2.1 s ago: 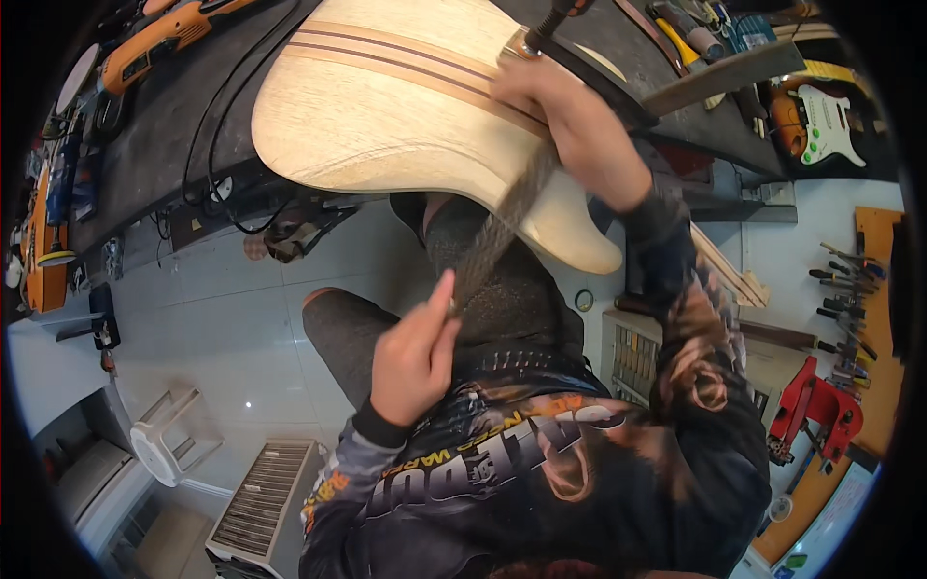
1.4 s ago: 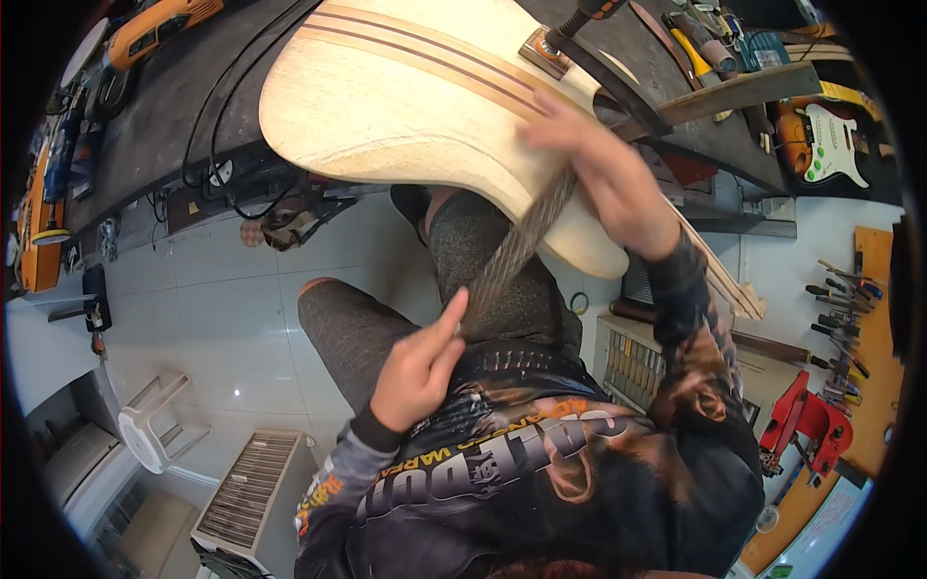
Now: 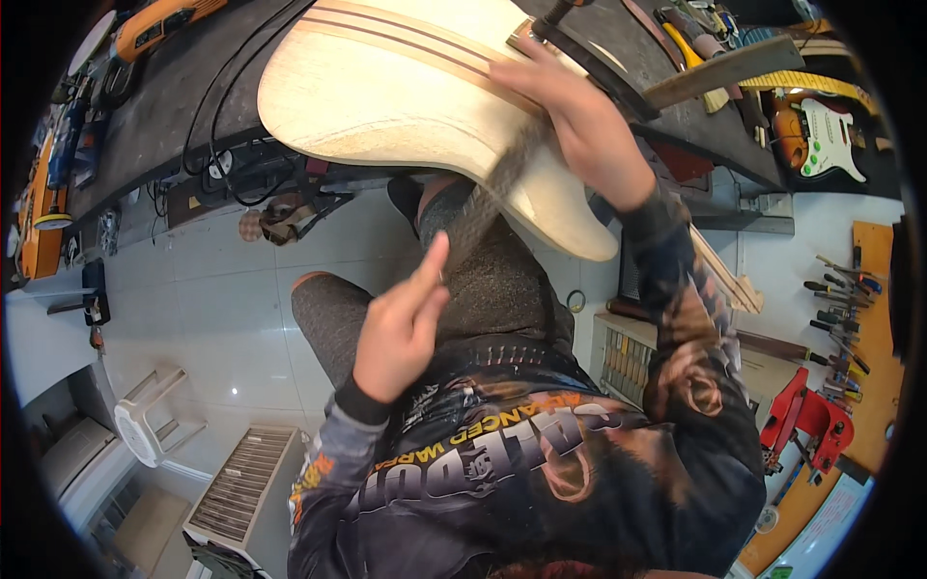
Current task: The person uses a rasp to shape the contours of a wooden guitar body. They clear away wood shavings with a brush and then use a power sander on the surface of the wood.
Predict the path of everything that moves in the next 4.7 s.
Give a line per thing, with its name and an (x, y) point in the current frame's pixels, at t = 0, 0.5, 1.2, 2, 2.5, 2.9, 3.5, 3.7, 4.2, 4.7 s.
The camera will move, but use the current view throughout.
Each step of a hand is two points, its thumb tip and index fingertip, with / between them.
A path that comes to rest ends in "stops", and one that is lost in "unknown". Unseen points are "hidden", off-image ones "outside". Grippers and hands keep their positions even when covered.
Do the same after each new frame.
metal saw rasp: (484, 206) (480, 182) (497, 222) (493, 233) (457, 168) (441, 155) (463, 202) (443, 174) (466, 227) (465, 228)
left hand: (443, 304)/(443, 242) (440, 293)/(440, 229) (447, 316)/(449, 259) (445, 321)/(448, 265) (430, 274)/(425, 210) (423, 264)/(412, 200) (436, 303)/(426, 241) (425, 281)/(411, 220) (440, 319)/(427, 264) (433, 311)/(418, 255)
right hand: (553, 102)/(502, 79) (544, 91)/(483, 66) (562, 122)/(500, 74) (556, 125)/(492, 83) (518, 66)/(456, 29) (489, 53)/(431, 17) (504, 90)/(441, 63) (482, 66)/(420, 36) (507, 108)/(454, 76) (497, 101)/(439, 74)

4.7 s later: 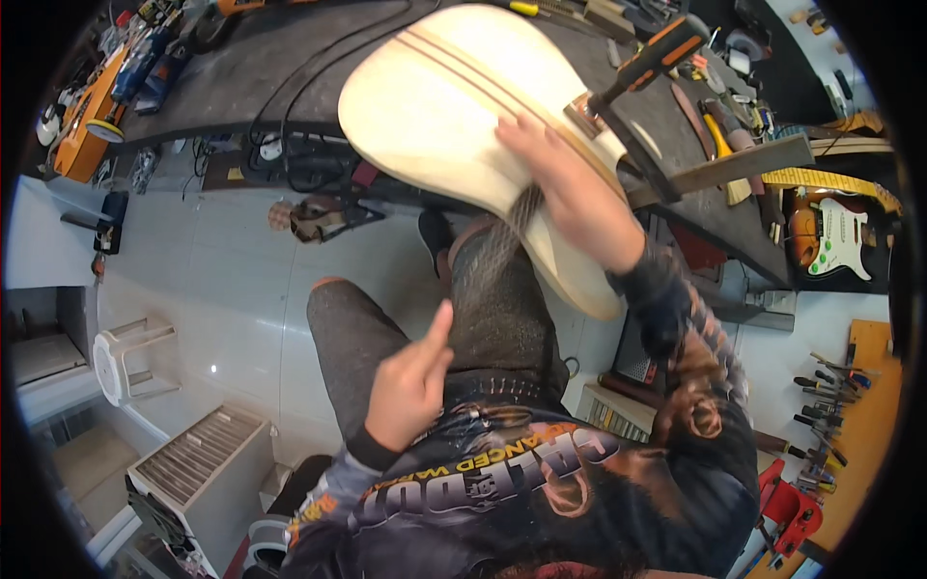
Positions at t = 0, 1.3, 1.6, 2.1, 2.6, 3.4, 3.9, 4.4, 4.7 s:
metal saw rasp: (488, 261) (475, 217) (474, 238) (470, 243) (444, 194) (439, 205) (459, 253) (447, 209) (445, 233)
left hand: (441, 331)/(441, 275) (440, 315)/(436, 261) (439, 327)/(432, 271) (431, 328)/(423, 274) (421, 296)/(410, 242) (411, 308)/(400, 256) (431, 341)/(422, 290) (422, 307)/(410, 253) (423, 319)/(409, 264)
right hand: (540, 154)/(495, 118) (517, 121)/(477, 85) (520, 133)/(478, 97) (522, 134)/(466, 102) (489, 97)/(441, 65) (485, 105)/(427, 84) (490, 124)/(429, 109) (480, 82)/(434, 66) (466, 97)/(437, 93)

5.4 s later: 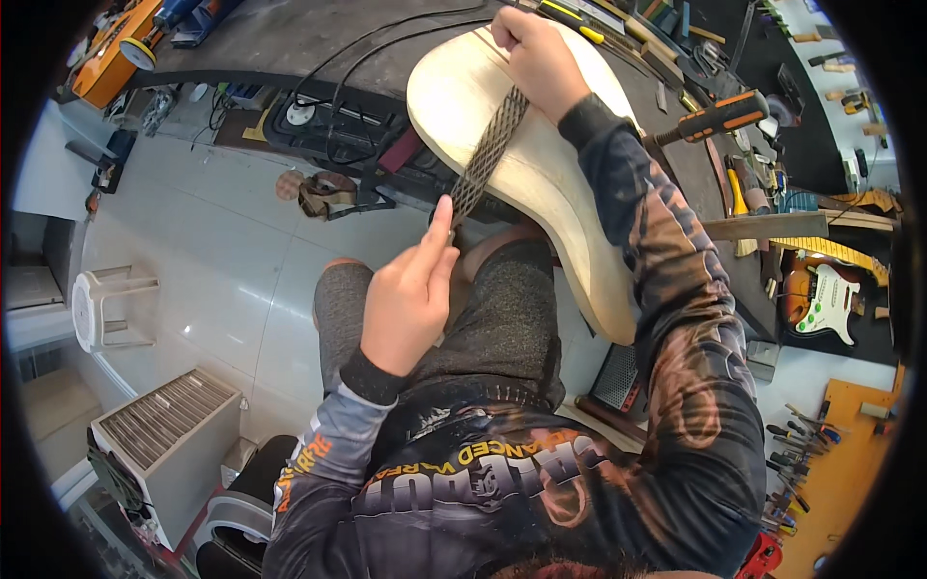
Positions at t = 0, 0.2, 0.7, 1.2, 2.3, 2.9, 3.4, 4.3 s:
metal saw rasp: (479, 168) (495, 252) (492, 191) (496, 169) (503, 207) (485, 192) (487, 248) (485, 206)
left hand: (446, 267)/(446, 208) (447, 324)/(452, 267) (449, 287)/(454, 229) (455, 267)/(461, 208) (458, 294)/(463, 239) (445, 282)/(449, 224) (445, 321)/(448, 266) (435, 293)/(442, 239)
right hand: (514, 54)/(506, 52) (528, 113)/(525, 113) (529, 77)/(529, 75) (536, 64)/(536, 60) (550, 98)/(548, 98) (535, 78)/(532, 78) (530, 126)/(533, 127) (528, 95)/(528, 96)

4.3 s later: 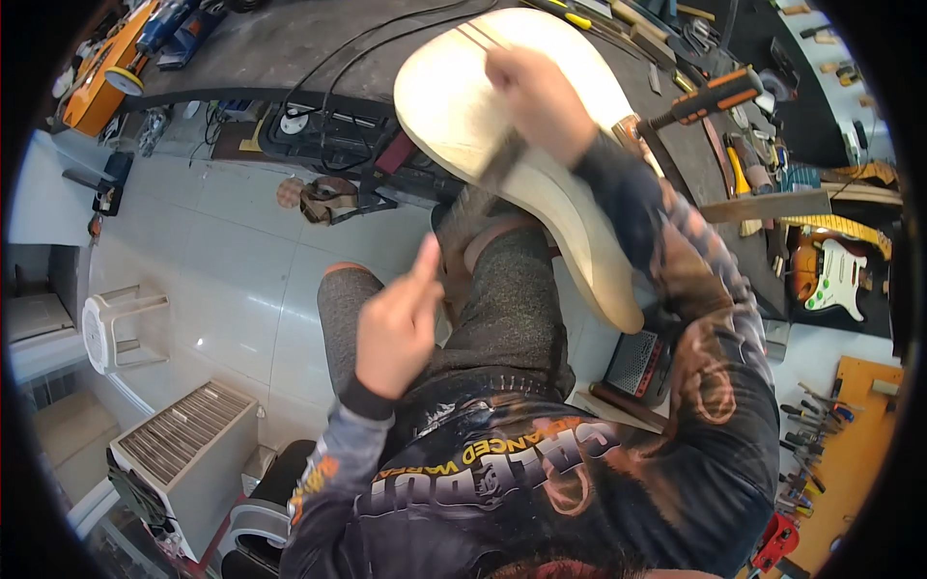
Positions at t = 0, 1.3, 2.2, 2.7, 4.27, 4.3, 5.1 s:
metal saw rasp: (474, 201) (444, 159) (448, 194) (466, 228) (442, 196) (436, 183) (471, 175)
left hand: (434, 291)/(435, 238) (416, 258)/(411, 200) (421, 283)/(412, 230) (422, 302)/(419, 254) (411, 294)/(405, 246) (408, 286)/(401, 236) (435, 271)/(434, 218)
right hand: (506, 87)/(506, 88) (475, 48)/(474, 47) (477, 73)/(476, 74) (491, 98)/(490, 102) (476, 83)/(470, 84) (468, 71)/(462, 71) (504, 62)/(501, 61)

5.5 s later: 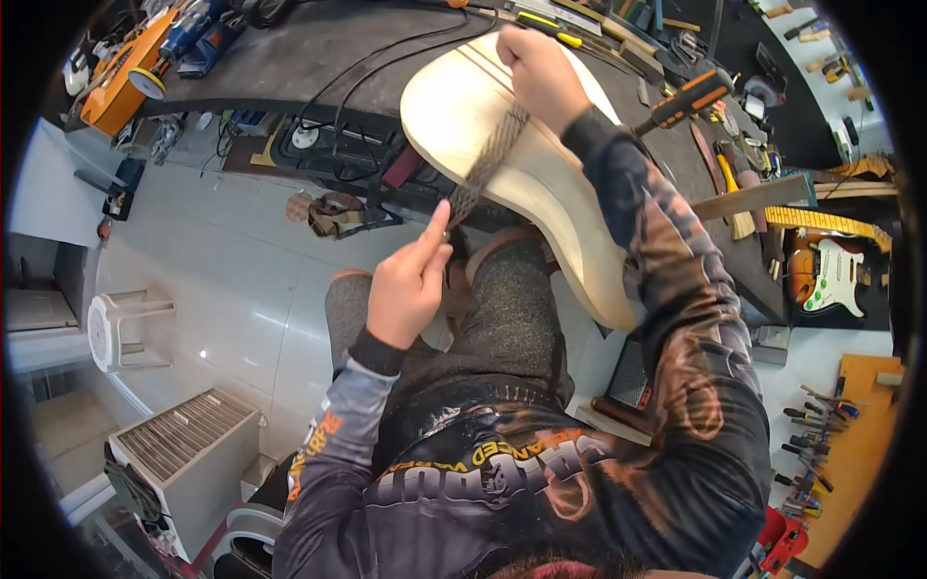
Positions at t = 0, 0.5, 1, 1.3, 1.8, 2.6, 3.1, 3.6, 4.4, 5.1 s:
metal saw rasp: (481, 172) (475, 190) (491, 251) (491, 210) (530, 273) (537, 281) (543, 229) (532, 221) (537, 225) (534, 239)
left hand: (441, 261)/(444, 211) (439, 274)/(441, 225) (448, 317)/(451, 273) (456, 291)/(456, 242) (480, 334)/(488, 286) (483, 338)/(491, 289) (491, 309)/(500, 259) (487, 305)/(494, 252) (488, 316)/(496, 262) (484, 324)/(493, 271)
right hand: (514, 73)/(512, 73) (508, 90)/(505, 90) (525, 134)/(524, 137) (526, 106)/(525, 105) (572, 158)/(574, 163) (576, 165)/(577, 167) (592, 128)/(591, 131) (579, 127)/(578, 126) (584, 132)/(578, 130) (581, 139)/(575, 135)

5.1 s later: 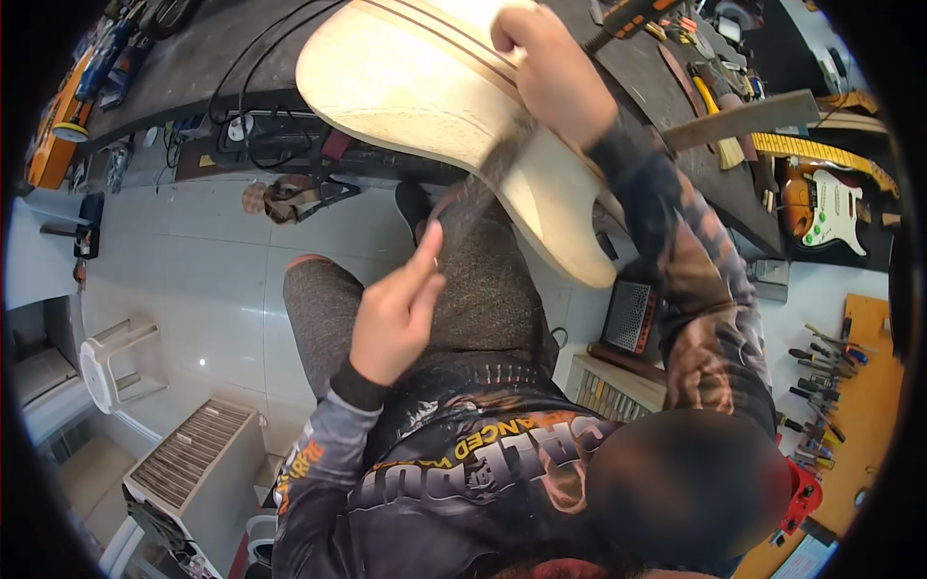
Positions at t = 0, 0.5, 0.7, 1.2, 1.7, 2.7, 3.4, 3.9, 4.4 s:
metal saw rasp: (479, 191) (464, 184) (471, 203) (439, 131) (434, 174) (304, 201) (192, 316) (221, 297) (203, 343)
yellow-handled paintbrush: (713, 110) (713, 110) (713, 110) (713, 110) (713, 110) (713, 110) (683, 92) (678, 221) (168, 182)
left hand: (439, 297)/(437, 236) (428, 287)/(425, 225) (431, 298)/(430, 239) (416, 240)/(407, 176) (412, 278)/(401, 221) (321, 305)/(303, 273) (222, 319)/(225, 324) (246, 306)/(250, 312) (233, 349)/(236, 353)
right hand: (523, 66)/(514, 61) (514, 52)/(492, 47) (520, 65)/(505, 61) outside (466, 40)/(453, 36) (583, 161)/(545, 148) (688, 98)/(698, 95) (724, 183)/(701, 176) (179, 211)/(185, 188)

